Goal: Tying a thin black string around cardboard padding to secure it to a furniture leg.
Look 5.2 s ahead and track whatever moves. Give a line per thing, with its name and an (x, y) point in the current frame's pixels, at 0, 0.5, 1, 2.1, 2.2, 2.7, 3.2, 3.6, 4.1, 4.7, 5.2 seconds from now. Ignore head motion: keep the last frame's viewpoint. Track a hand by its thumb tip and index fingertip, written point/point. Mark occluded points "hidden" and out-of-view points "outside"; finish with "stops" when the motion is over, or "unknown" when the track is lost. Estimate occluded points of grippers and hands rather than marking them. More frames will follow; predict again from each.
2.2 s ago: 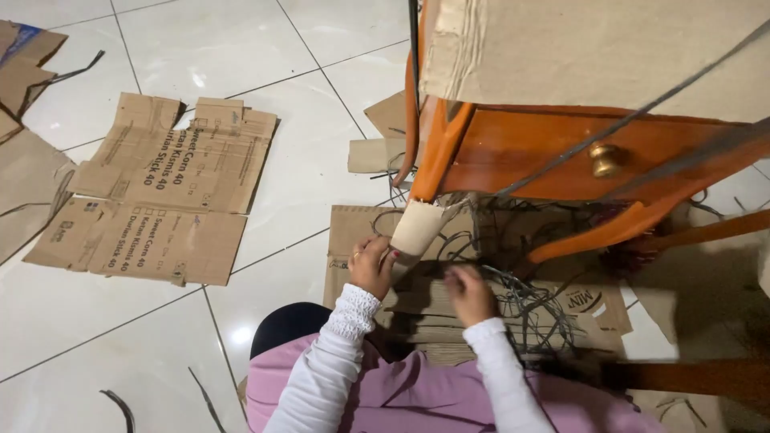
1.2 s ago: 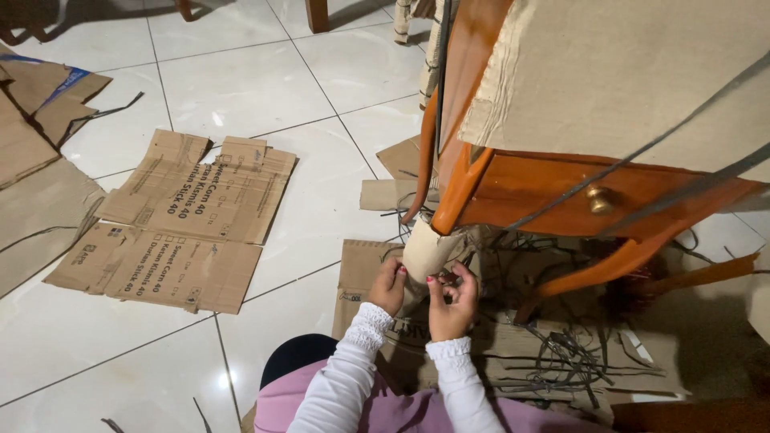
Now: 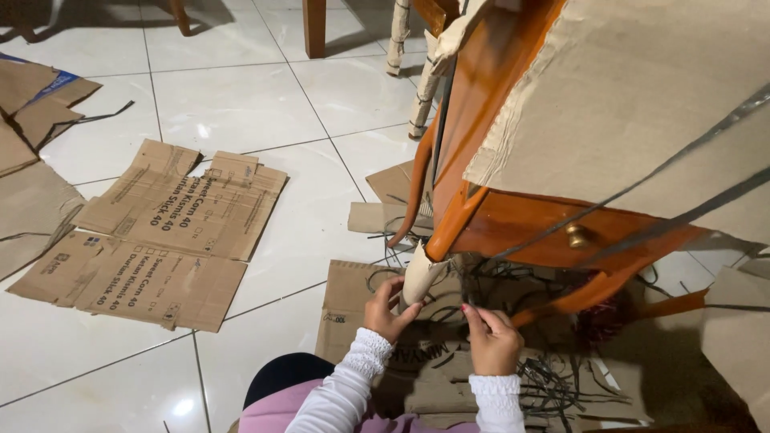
rolled cardboard padding: (419, 278) (419, 276) (427, 271) (434, 260) stops
thin black string: (466, 292) (445, 275) (442, 277) (406, 289) (411, 286) (453, 286) (416, 280) (431, 278) (431, 274) (427, 267) (425, 266)
left hand: (419, 306)/(404, 279) (424, 306)/(404, 278) (413, 245)/(434, 250) (437, 289)/(426, 280) (440, 286)/(424, 279) (435, 282)/(451, 278) (429, 274)/(438, 278) (431, 269)/(436, 263) (421, 282)/(420, 258) (424, 269)/(375, 268) (424, 276)/(421, 272)
right hand: (467, 309)/(471, 311) (447, 279)/(443, 271) (434, 272)/(441, 258) (430, 285)/(442, 283) (432, 285)/(435, 288) (444, 307)/(439, 298) (434, 301)/(438, 287) (435, 287)/(435, 281) (439, 283)/(435, 279) (431, 287)/(426, 286) (433, 285)/(431, 279)

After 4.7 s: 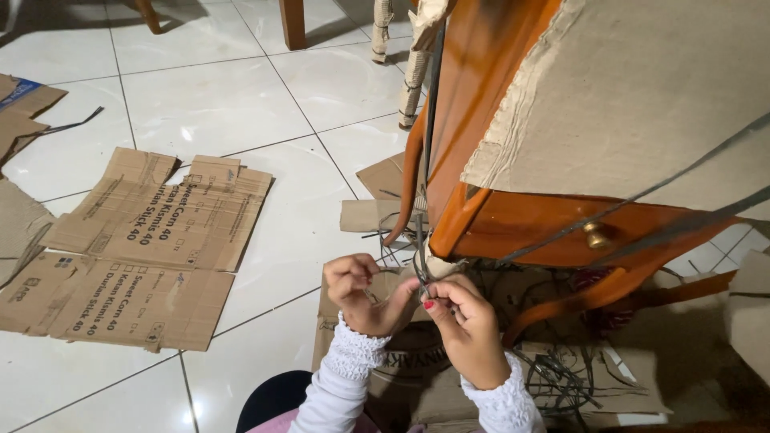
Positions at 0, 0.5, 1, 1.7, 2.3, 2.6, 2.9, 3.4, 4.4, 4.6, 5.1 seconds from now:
thin black string: (422, 277) (420, 274) (419, 282) (426, 278) (420, 274) (422, 286) (411, 280) (438, 272) (427, 283) (433, 284) (425, 281)
left hand: (419, 279)/(363, 282) (419, 285)/(417, 281) (388, 289)/(392, 296) (390, 261)/(371, 258) (398, 273)/(401, 260) (411, 272)/(423, 284) (411, 261)/(426, 268) (422, 280)/(432, 285) (405, 301)/(415, 276) (409, 306)/(421, 274) (421, 290)/(405, 262)
right hand: (429, 299)/(423, 297) (431, 296)/(428, 289) (450, 292)/(448, 292) (462, 294)/(461, 293) (458, 280)/(451, 281) (471, 282)/(468, 284) (476, 276)/(475, 277) (427, 301)/(421, 300) (434, 302)/(431, 288) (443, 296)/(430, 291) (436, 295)/(430, 284)

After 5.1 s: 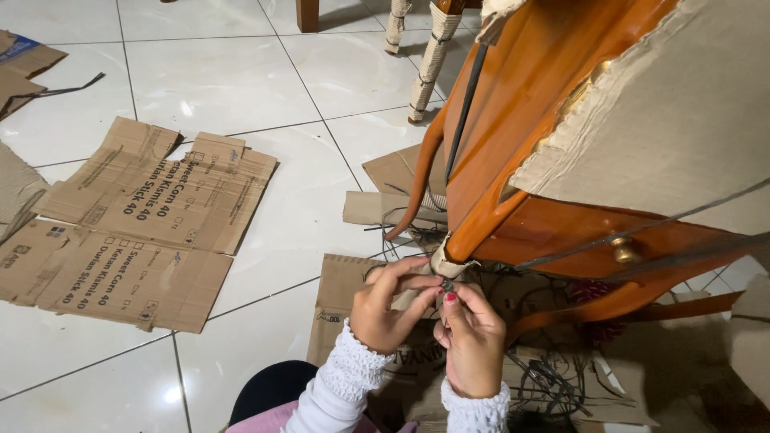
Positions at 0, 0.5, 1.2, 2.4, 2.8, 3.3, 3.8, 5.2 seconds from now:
thin black string: hidden hidden hidden hidden hidden hidden (449, 341) (410, 261)
left hand: (438, 290)/(425, 261) (435, 292)/(422, 283) (440, 297)/(415, 270) (424, 375)/(425, 356) (386, 390)/(390, 377) (398, 381)/(400, 375) (452, 339)/(453, 329) (408, 268)/(412, 252)
right hand: (449, 296)/(443, 284) (452, 296)/(447, 292) (451, 294)/(447, 288) (487, 389)/(482, 390) (457, 362)/(457, 357) (416, 347)/(419, 340) (454, 350)/(456, 344) (449, 288)/(445, 287)

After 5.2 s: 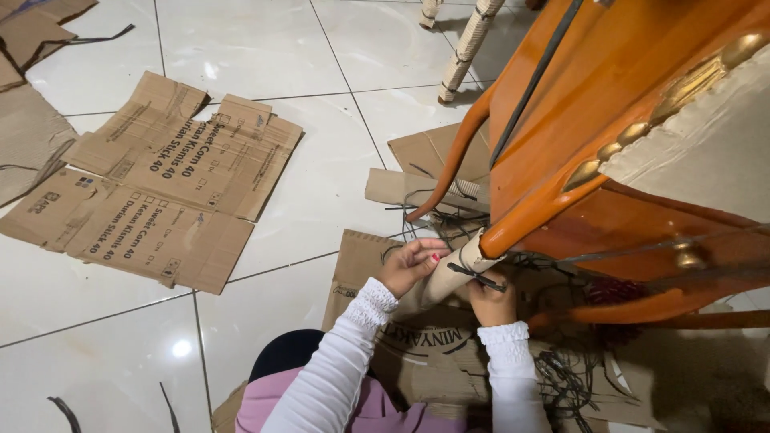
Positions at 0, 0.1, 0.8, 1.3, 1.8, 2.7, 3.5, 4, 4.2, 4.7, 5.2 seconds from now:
thin black string: (438, 249) (425, 247) (408, 281) (428, 292) (442, 297) (439, 287) (461, 290) (468, 316) (461, 297) (452, 315) (452, 316)
left hand: (438, 257)/(442, 241) (440, 257)/(439, 234) (398, 275)/(397, 275) (425, 293)/(426, 297) (438, 324)/(432, 326) (437, 304)/(438, 301) (461, 294)/(475, 296) (440, 297)/(462, 303) (435, 302)/(455, 300) (441, 307)/(455, 304) (437, 307)/(453, 309)
right hand: (474, 280)/(470, 279) (472, 282)/(470, 283) (455, 290)/(460, 279) (433, 293)/(452, 279) (437, 290)/(455, 278) (441, 286)/(459, 282) (471, 303)/(467, 302) (468, 325)/(470, 318) (483, 315)/(467, 299) (451, 304)/(450, 297) (454, 304)/(446, 292)

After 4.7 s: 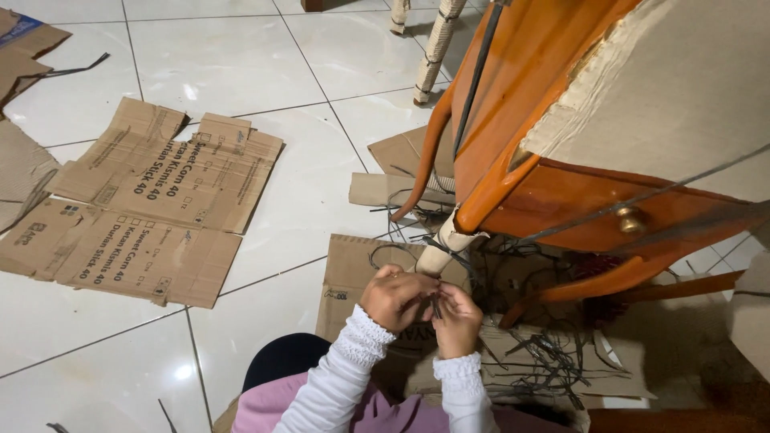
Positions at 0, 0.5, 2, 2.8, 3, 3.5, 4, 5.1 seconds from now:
thin black string: (436, 301) (436, 303) (427, 289) (424, 278) (423, 277) (432, 283) (433, 280) (420, 281)
left hand: (423, 293)/(435, 289) (420, 294)/(434, 294) (417, 284)/(414, 284) (409, 264)/(405, 266) (412, 268)/(407, 267) (439, 282)/(424, 277) (415, 274)/(410, 280) (416, 285)/(430, 284)
right hand: (436, 292)/(434, 285) (437, 291)/(429, 281) (441, 301)/(434, 297) (446, 289)/(443, 300) (444, 284)/(441, 293) (446, 284)/(441, 291) (456, 297)/(450, 299) (422, 285)/(429, 273)

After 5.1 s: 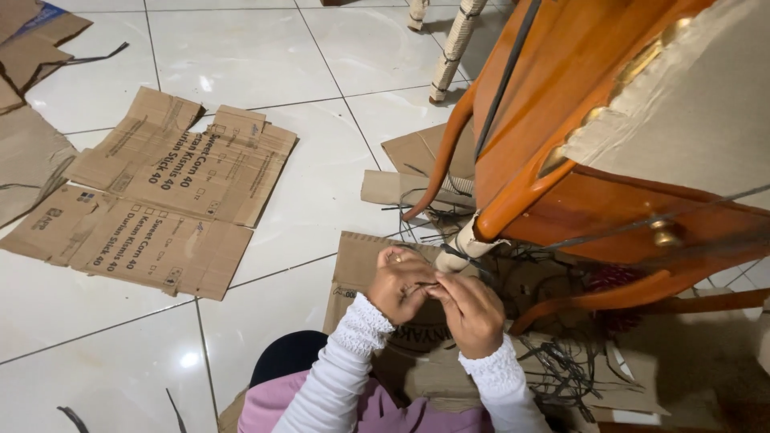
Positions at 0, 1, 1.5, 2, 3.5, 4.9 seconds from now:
thin black string: (430, 283) (430, 265) (428, 264) (430, 267) (437, 283) (437, 283)
left hand: (425, 286)/(441, 286) (428, 288)/(419, 251) (428, 284)/(406, 251) (429, 286)/(409, 259) (420, 371)/(421, 355) (425, 375)/(426, 352)
right hand: (432, 287)/(441, 276) (451, 284)/(437, 278) (445, 284)/(438, 282) (440, 289)/(439, 284) (465, 349)/(472, 331) (426, 325)/(435, 325)

